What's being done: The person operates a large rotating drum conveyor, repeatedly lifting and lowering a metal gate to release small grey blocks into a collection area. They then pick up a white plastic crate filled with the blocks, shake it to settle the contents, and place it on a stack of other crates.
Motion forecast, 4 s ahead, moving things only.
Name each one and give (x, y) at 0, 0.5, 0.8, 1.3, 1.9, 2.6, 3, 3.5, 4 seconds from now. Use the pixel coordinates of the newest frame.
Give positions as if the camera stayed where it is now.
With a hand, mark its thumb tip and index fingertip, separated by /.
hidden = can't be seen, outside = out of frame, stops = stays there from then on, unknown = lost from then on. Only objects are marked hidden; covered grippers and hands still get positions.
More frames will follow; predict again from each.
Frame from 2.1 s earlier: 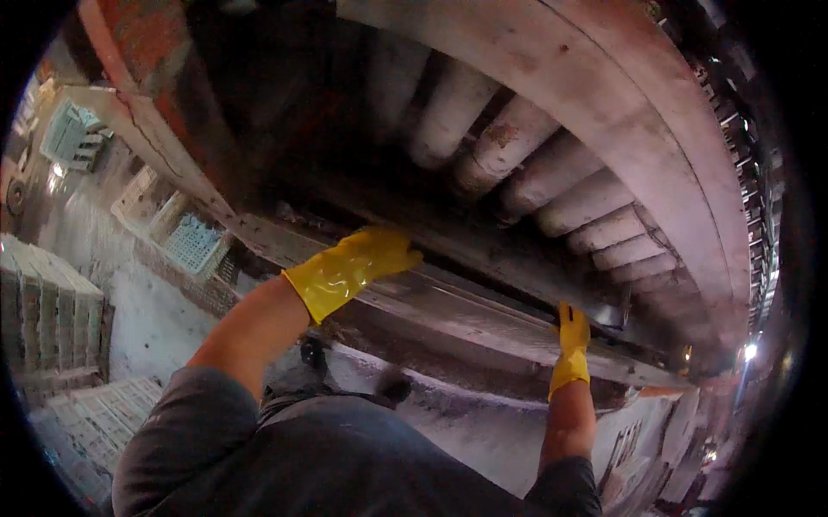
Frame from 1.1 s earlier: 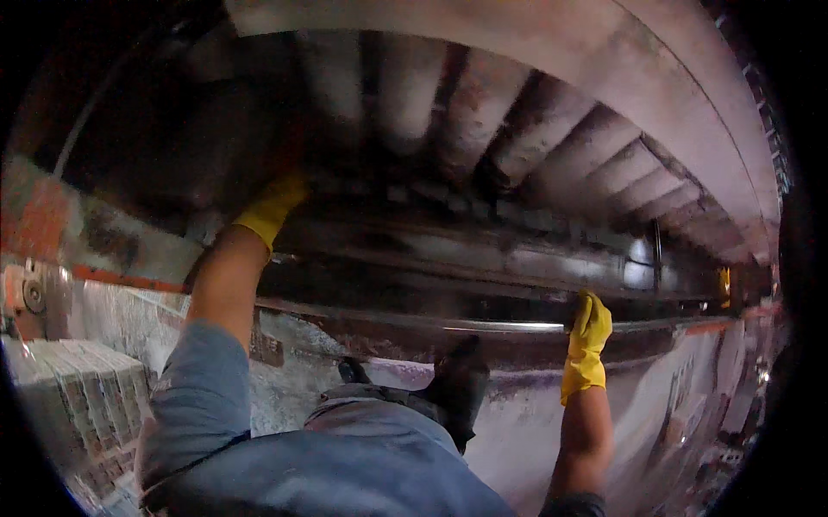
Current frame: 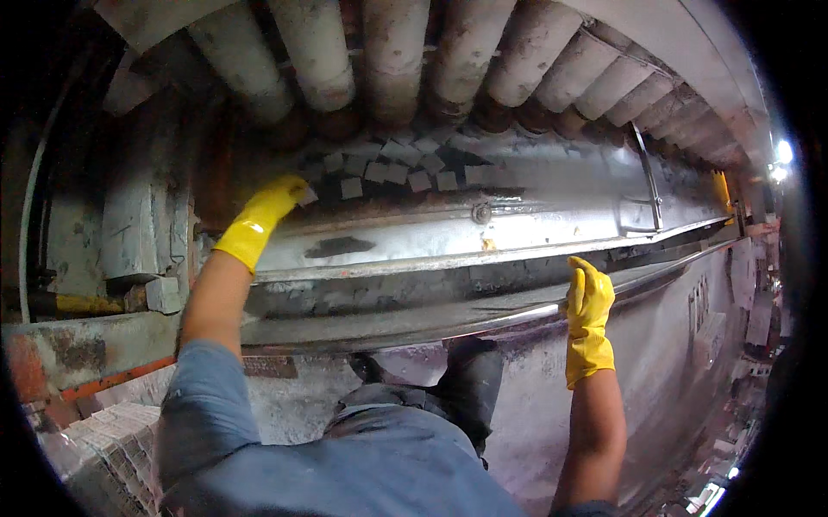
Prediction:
long metal gate panel: (446, 317) (464, 321) (460, 319) (472, 315) (492, 308) (469, 314) (463, 306) (433, 321) (423, 317)
left hand: (302, 191)/(303, 183) (324, 191)/(327, 173) (328, 195)/(329, 175) (328, 184)/(328, 152) (396, 190)/(388, 157) (408, 240)/(415, 194) (286, 353)/(278, 321) (279, 347)/(267, 313) (273, 343)/(260, 308)
right hand: (575, 271)/(575, 260) (576, 272)/(577, 261) (576, 270)/(575, 258) (575, 269)/(576, 256) (574, 270)/(576, 258) (579, 259)/(578, 251) (580, 249)/(577, 245) (569, 247)/(572, 234) (564, 244)/(572, 231)

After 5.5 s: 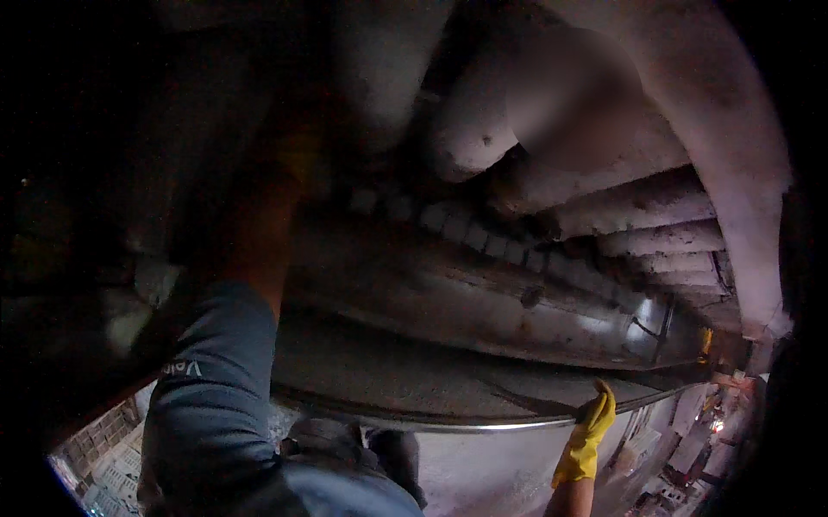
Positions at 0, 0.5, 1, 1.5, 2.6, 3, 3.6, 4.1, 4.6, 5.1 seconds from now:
long metal gate panel: (472, 398) (474, 408) (463, 406) (493, 401) (580, 396) (583, 390) (564, 383) (555, 384) stops
left hand: (327, 118)/(316, 104) (334, 105)/(323, 93) (340, 153)/(332, 130) (357, 188)/(346, 149) (420, 381)/(441, 337) (441, 376)/(450, 331) (444, 387)/(437, 347) (460, 391)/(452, 343) (465, 398)/(453, 354) (467, 398)/(451, 358)
right hand: (604, 394)/(597, 384) (599, 395)/(594, 388) (598, 396)/(592, 388) (590, 389)/(592, 381) (575, 383)/(585, 372) (595, 387)/(603, 378) (627, 350)/(642, 336) (639, 343)/(637, 337) stops

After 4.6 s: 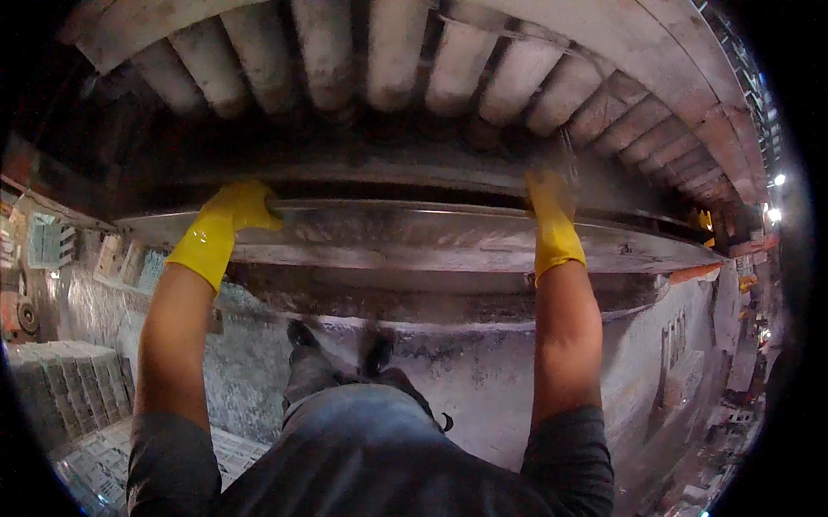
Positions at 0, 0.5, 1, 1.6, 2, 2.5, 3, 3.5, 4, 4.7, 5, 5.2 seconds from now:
long metal gate panel: (414, 229) (406, 228) (414, 231) (405, 232) (391, 241) (404, 236) (413, 227) (388, 245) (372, 243) (315, 237) (303, 239) (294, 238)
left hand: (278, 229)/(271, 201) (281, 230)/(272, 206) (282, 231)/(280, 210) (293, 234)/(297, 214) (300, 237)/(321, 197) (352, 136)/(351, 109) (359, 150)/(353, 122) (371, 160)/(376, 133) (228, 194)/(239, 167) (158, 188)/(150, 189) (155, 185)/(145, 186) (151, 188)/(145, 191)
right hand: (530, 172)/(540, 178) (532, 173)/(540, 181) (535, 176)/(541, 185) (544, 175)/(546, 190) (480, 204)/(484, 208) (476, 210)/(482, 213) (475, 206)/(481, 205) (478, 210)/(486, 210) (491, 205)/(494, 206) (481, 189)/(493, 190) (490, 178)/(505, 183) (486, 181)/(498, 189)

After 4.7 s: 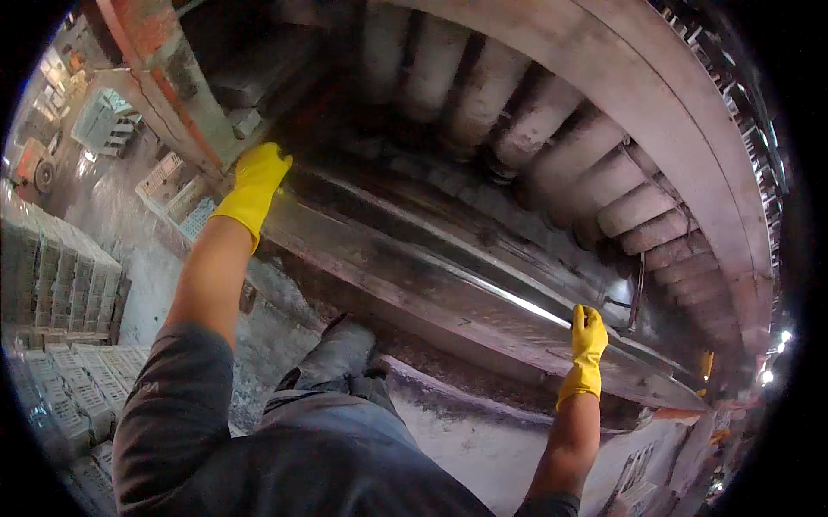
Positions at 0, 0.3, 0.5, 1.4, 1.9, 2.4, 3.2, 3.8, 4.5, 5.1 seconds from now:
long metal gate panel: (446, 295) (428, 289) (418, 284) (424, 282) (431, 287) (435, 286) (445, 291) (411, 282) (415, 290) (413, 294)
left hand: (286, 158)/(272, 152) (284, 153)/(268, 145) (279, 153)/(266, 151) (286, 151)/(270, 145) (284, 156)/(268, 149) (283, 157)/(268, 153) (285, 161)/(271, 152) (319, 165)/(316, 145) (336, 168)/(335, 145) (320, 145)/(318, 138)
right hand: (577, 306)/(581, 308) (579, 296)/(585, 302) (574, 296)/(577, 304) (586, 300)/(590, 303) (587, 299)/(587, 304) (585, 298)/(584, 306) (593, 291)/(588, 304) (532, 278)/(527, 285) (533, 280)/(529, 292) (531, 283)/(528, 294)

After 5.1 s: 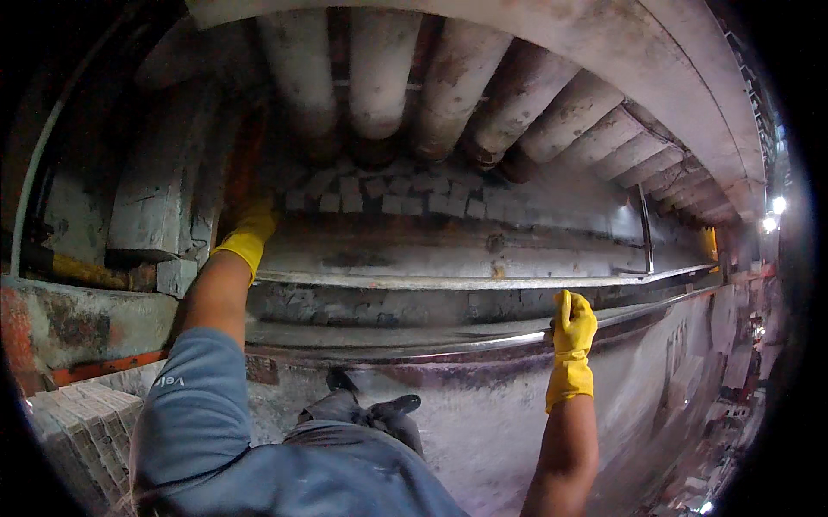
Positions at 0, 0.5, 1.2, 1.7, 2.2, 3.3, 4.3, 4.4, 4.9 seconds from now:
long metal gate panel: (453, 341) (459, 345) (461, 350) (475, 340) (492, 353) (501, 347) (534, 342) stops
left hand: (276, 209)/(269, 200) (306, 232)/(300, 198) (358, 374)/(353, 334) (359, 347)/(329, 315) (387, 350)/(360, 304) (218, 279)/(199, 272) (214, 279)/(199, 274) (221, 279)/(205, 274) (223, 286)/(207, 282)
right hand: (565, 293)/(562, 299) (565, 294)/(564, 298) (566, 287)/(566, 294) (554, 273)/(557, 276) (545, 298)/(549, 285) (607, 286)/(617, 281) (597, 298)/(605, 299) stops

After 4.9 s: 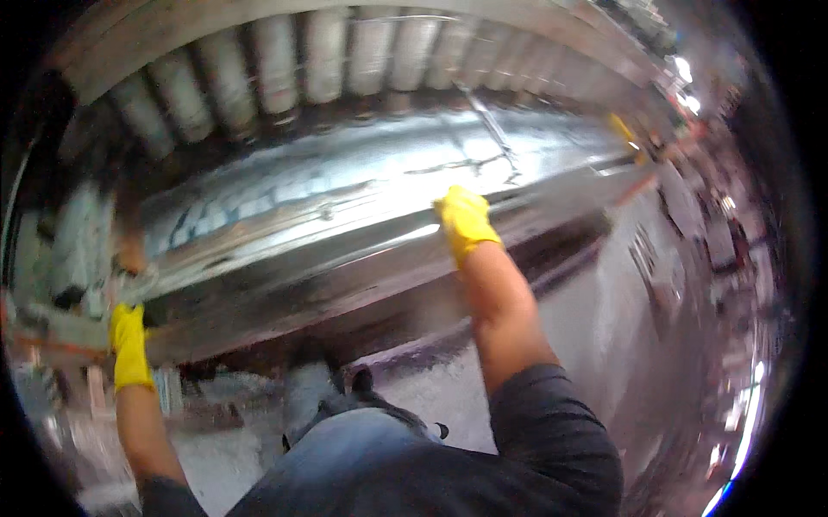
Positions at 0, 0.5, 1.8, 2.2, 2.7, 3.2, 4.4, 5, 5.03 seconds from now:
long metal gate panel: (382, 265) (326, 288) (304, 298) (292, 292) (297, 288) (307, 293) (328, 284) (330, 278) (332, 278)
left hand: (140, 303)/(131, 307) (146, 299)/(133, 301) (141, 290)/(129, 295) (146, 301)/(136, 300) (143, 280)/(140, 280) (142, 297)/(136, 300) (143, 294)/(132, 296) (132, 286)/(125, 289) (132, 286)/(125, 289)
right hand: (439, 206)/(451, 204) (452, 203)/(463, 207) (452, 196)/(468, 195) (447, 190)/(462, 187) (451, 185)/(463, 187) (441, 193)/(453, 199) stops

